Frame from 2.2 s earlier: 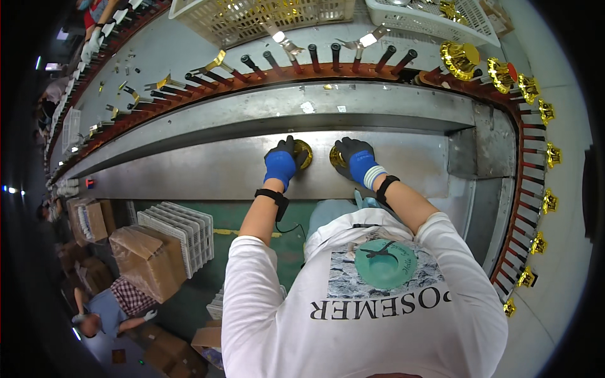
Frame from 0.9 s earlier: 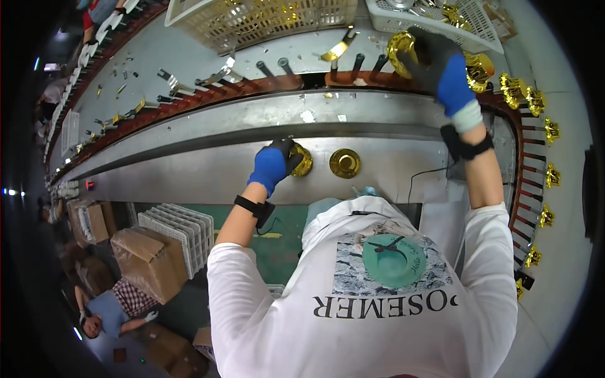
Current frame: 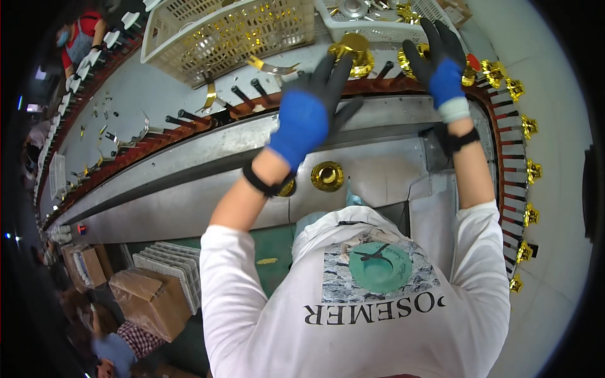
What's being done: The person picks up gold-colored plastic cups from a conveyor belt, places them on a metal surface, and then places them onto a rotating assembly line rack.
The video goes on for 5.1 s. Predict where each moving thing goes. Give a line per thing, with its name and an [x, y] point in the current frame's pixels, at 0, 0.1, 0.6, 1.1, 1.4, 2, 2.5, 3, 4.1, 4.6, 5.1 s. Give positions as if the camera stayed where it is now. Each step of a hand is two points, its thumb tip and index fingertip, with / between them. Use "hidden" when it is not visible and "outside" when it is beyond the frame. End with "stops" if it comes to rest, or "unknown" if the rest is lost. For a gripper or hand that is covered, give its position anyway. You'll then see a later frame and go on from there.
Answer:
gold plastic cup: [353, 54] [349, 48] [292, 159] [290, 184] [290, 184] [290, 184] [290, 184] [290, 184] hidden hidden hidden
gold plastic cup: [410, 60] [403, 60] [335, 159] [331, 174] [331, 174] hidden hidden hidden hidden hidden hidden
gold plastic cup: [468, 69] [468, 69] [468, 69] [468, 69] [401, 59] [356, 114] [197, 7] hidden hidden hidden hidden
gold plastic cup: [493, 73] [493, 73] [493, 73] [493, 73] [430, 57] [328, 170] [310, 176] [310, 176] hidden hidden hidden
gold plastic cup: hidden hidden [503, 74] [503, 74] [503, 74] [503, 74] [503, 74] [231, 108] [267, 190] hidden hidden
gold plastic cup: hidden hidden hidden [507, 75] [507, 75] [507, 75] [507, 75] [507, 75] [254, 84] [222, 192] [223, 221]
gold plastic cup: hidden hidden hidden hidden hidden [458, 72] [458, 72] [458, 72] [338, 66] [279, 196] [283, 195]
left hand: [354, 98]/[343, 57] [359, 58]/[346, 24] [297, 154]/[288, 137] [304, 157]/[291, 132] [396, 55]/[381, 27] [315, 104]/[301, 71] [214, 1]/outside [141, 126]/[116, 105] [286, 59]/[281, 39] [234, 174]/[228, 161] [272, 161]/[260, 128]
right hand: [400, 47]/[413, 25] [396, 41]/[405, 27] [333, 160]/[332, 138] [361, 125]/[367, 96] [420, 42]/[429, 26] [335, 169]/[326, 147] [332, 96]/[341, 67] [265, 103]/[262, 70] [333, 50]/[345, 33] [283, 187]/[275, 166] [353, 93]/[359, 66]

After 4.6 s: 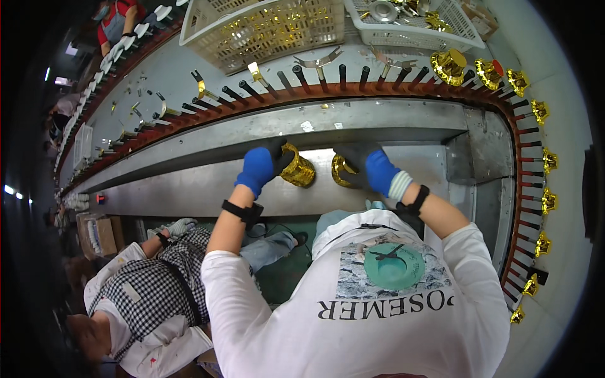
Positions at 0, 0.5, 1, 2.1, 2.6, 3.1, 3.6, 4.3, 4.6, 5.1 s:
gold plastic cup: [288, 159] [308, 172] [308, 172] hidden hidden hidden hidden hidden hidden hidden
gold plastic cup: [449, 66] [449, 66] [383, 71] [337, 150] [337, 150] [337, 150] [337, 150] [337, 150] [337, 150] hidden
gold plastic cup: [489, 73] [489, 73] [432, 66] [365, 165] [365, 165] [365, 165] [365, 165] hidden hidden hidden
gold plastic cup: [517, 81] [517, 81] [517, 81] [436, 59] [432, 95] [387, 161] [409, 157] hidden hidden hidden
gold plastic cup: hidden [517, 81] [517, 81] [469, 62] [445, 123] [415, 162] [441, 159] hidden hidden hidden
gold plastic cup: hidden hidden hidden [502, 73] [502, 73] [502, 73] [427, 67] [381, 163] [417, 159] [417, 159]
gold plastic cup: hidden hidden hidden [549, 98] [549, 98] [549, 98] [497, 73] [416, 159] [447, 158] [447, 158]
gold plastic cup: hidden hidden hidden hidden [540, 90] [540, 90] [540, 90] [540, 90] [540, 90] [498, 80]
gold plastic cup: hidden hidden hidden hidden hidden hidden [527, 79] [527, 79] [527, 79] [488, 81]
left hand: [291, 151]/[285, 137] [339, 136]/[333, 104] [388, 70]/[377, 56] [430, 63]/[420, 40] [412, 104]/[408, 79] [390, 166]/[385, 153] [437, 62]/[423, 41] [380, 162]/[373, 146] [437, 124]/[435, 88] [432, 80]/[426, 58]
right hand: [342, 166]/[336, 144] [413, 86]/[421, 63] [429, 64]/[431, 50] [455, 47]/[464, 36] [429, 133]/[431, 112] [410, 163]/[411, 148] [457, 62]/[462, 44] [411, 163]/[412, 151] [466, 112]/[476, 91] [466, 69]/[469, 53]

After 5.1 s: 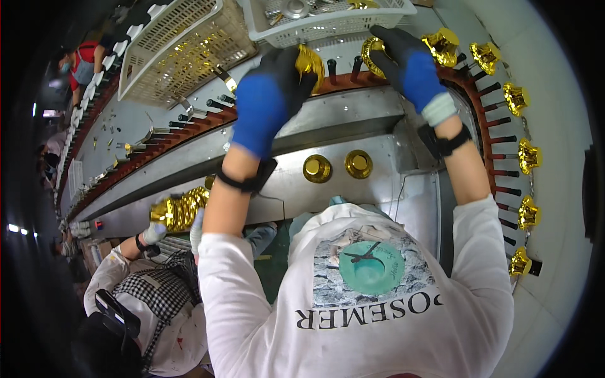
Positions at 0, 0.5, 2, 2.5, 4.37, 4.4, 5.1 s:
gold plastic cup: [308, 68] [322, 176] [301, 184] hidden hidden hidden hidden
gold plastic cup: [376, 57] [351, 179] [337, 163] [337, 163] hidden hidden hidden
gold plastic cup: [441, 46] [441, 46] [301, 49] hidden hidden hidden hidden
gold plastic cup: [484, 57] [484, 57] [484, 57] [330, 44] hidden hidden hidden
gold plastic cup: hidden hidden hidden hidden [260, 166] [265, 170] [265, 185]
gold plastic cup: hidden hidden hidden hidden [294, 167] [301, 167] [307, 172]
gold plastic cup: hidden hidden hidden hidden [342, 47] [342, 47] [277, 70]
gold plastic cup: hidden hidden hidden hidden [407, 42] [407, 42] [335, 50]
left hand: [315, 77]/[303, 55] [330, 173]/[328, 166] [331, 100]/[311, 67] [280, 51]/[277, 46] [268, 158]/[258, 135] [274, 165]/[265, 143] [286, 59]/[269, 32]
right hand: [372, 46]/[374, 25] [359, 166]/[352, 145] [341, 66]/[339, 37] [321, 38]/[315, 20] [299, 157]/[291, 137] [305, 160]/[299, 141] [321, 36]/[330, 9]

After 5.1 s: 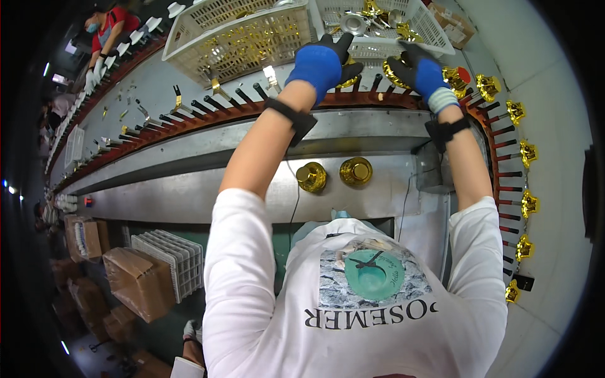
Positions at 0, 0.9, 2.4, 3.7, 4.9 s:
gold plastic cup: [348, 73] [320, 176] hidden hidden hidden
gold plastic cup: [397, 71] [358, 172] hidden hidden hidden
gold plastic cup: hidden [485, 87] [485, 87] [317, 191] hidden
gold plastic cup: hidden [509, 102] [509, 102] [369, 190] hidden
left hand: [360, 66]/[349, 39] [328, 165]/[319, 136] [389, 106]/[384, 66] [314, 190]/[294, 169] [309, 262]/[308, 262]
right hand: [390, 56]/[400, 36] [367, 153]/[370, 127] [433, 67]/[447, 48] [379, 183]/[387, 155] [345, 153]/[341, 126]

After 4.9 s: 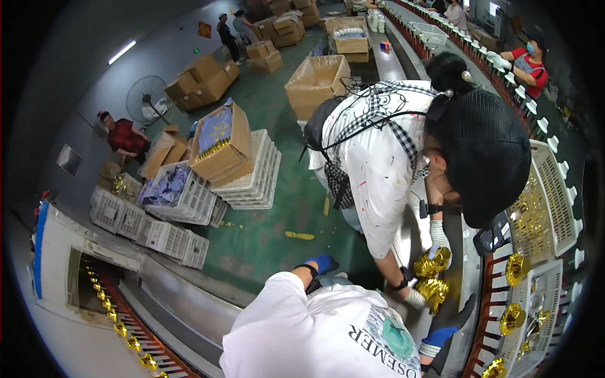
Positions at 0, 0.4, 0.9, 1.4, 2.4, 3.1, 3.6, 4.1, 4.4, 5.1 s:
gold plastic cup: [516, 269] [516, 269] [516, 269] [516, 269] [443, 244] [439, 235] hidden hidden hidden hidden
gold plastic cup: [512, 318] [512, 318] [512, 318] [512, 318] [437, 272] [441, 268] hidden hidden hidden hidden
gold plastic cup: hidden [504, 349] [504, 349] [504, 349] [504, 349] [505, 176] [441, 245] [450, 240] [450, 240] hidden
gold plastic cup: hidden hidden [506, 343] [506, 343] [506, 343] [510, 206] [436, 277] [455, 271] [455, 271] hidden
gold plastic cup: hidden hidden outside outside outside outside outside outside [508, 197] [449, 252]
gold plastic cup: hidden hidden hidden hidden [500, 366] [500, 366] [500, 366] [500, 366] [506, 236] [443, 286]
left hand: [338, 263]/[334, 261] [330, 265]/[326, 267] [373, 252]/[372, 250] [485, 201]/[494, 179] [430, 255]/[439, 254] [504, 183]/[513, 172] [431, 251]/[444, 249] [503, 222]/[520, 202] [508, 206]/[514, 198] [439, 262]/[459, 252]
right hand: [454, 298]/[474, 293] [449, 294]/[471, 290] [459, 285]/[482, 281] [476, 269]/[500, 264] [426, 278]/[435, 280] [507, 204]/[519, 203] [432, 277]/[444, 276] [506, 253]/[524, 252] [513, 232]/[523, 232] [435, 285]/[454, 285]

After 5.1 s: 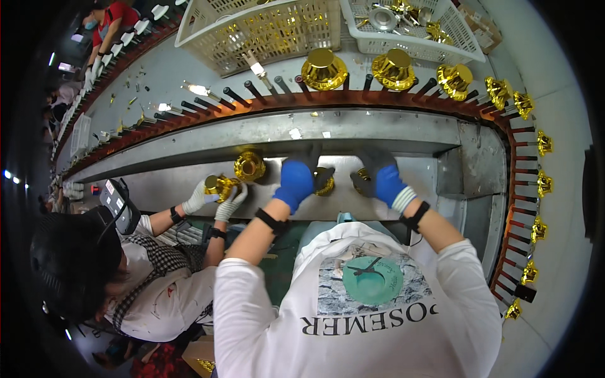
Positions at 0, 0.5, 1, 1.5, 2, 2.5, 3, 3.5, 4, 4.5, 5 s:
gold plastic cup: [323, 69] [287, 66] [332, 178] [338, 182] hidden hidden hidden hidden hidden hidden hidden
gold plastic cup: [393, 69] [338, 62] [369, 180] [384, 182] hidden hidden hidden hidden hidden hidden hidden
gold plastic cup: [455, 80] [455, 80] [455, 80] [363, 75] [340, 178] [350, 177] [350, 177] hidden hidden hidden hidden
gold plastic cup: [497, 92] [497, 92] [497, 92] [424, 78] [383, 181] [394, 178] [394, 178] hidden hidden hidden hidden
gold plastic cup: hidden hidden [496, 106] [496, 106] [496, 106] [496, 106] [378, 144] [374, 169] [374, 169] hidden hidden
gold plastic cup: hidden hidden hidden [509, 104] [509, 104] [509, 104] [415, 141] [399, 173] [399, 173] hidden hidden
gold plastic cup: hidden hidden hidden hidden hidden [504, 94] [504, 94] [504, 94] [427, 77] [348, 170] [373, 169]
gold plastic cup: hidden hidden hidden hidden hidden hidden [514, 103] [514, 103] [481, 90] [398, 172] [410, 172]
left hand: [329, 165]/[316, 136] [296, 78]/[285, 58] [336, 179]/[328, 161] [375, 58]/[361, 37] [340, 173]/[335, 156] [415, 85]/[410, 50] [362, 147]/[357, 126] [366, 159]/[359, 126] [427, 76]/[420, 59] [339, 168]/[333, 151] [450, 103]/[450, 65]
right hand: [358, 169]/[358, 143] [335, 74]/[331, 56] [366, 182]/[365, 162] [405, 53]/[410, 36] [381, 178]/[376, 160] [451, 65]/[463, 47] [407, 143]/[408, 120] [413, 143]/[420, 117] [457, 73]/[463, 58] [385, 174]/[384, 155] [486, 67]/[500, 54]

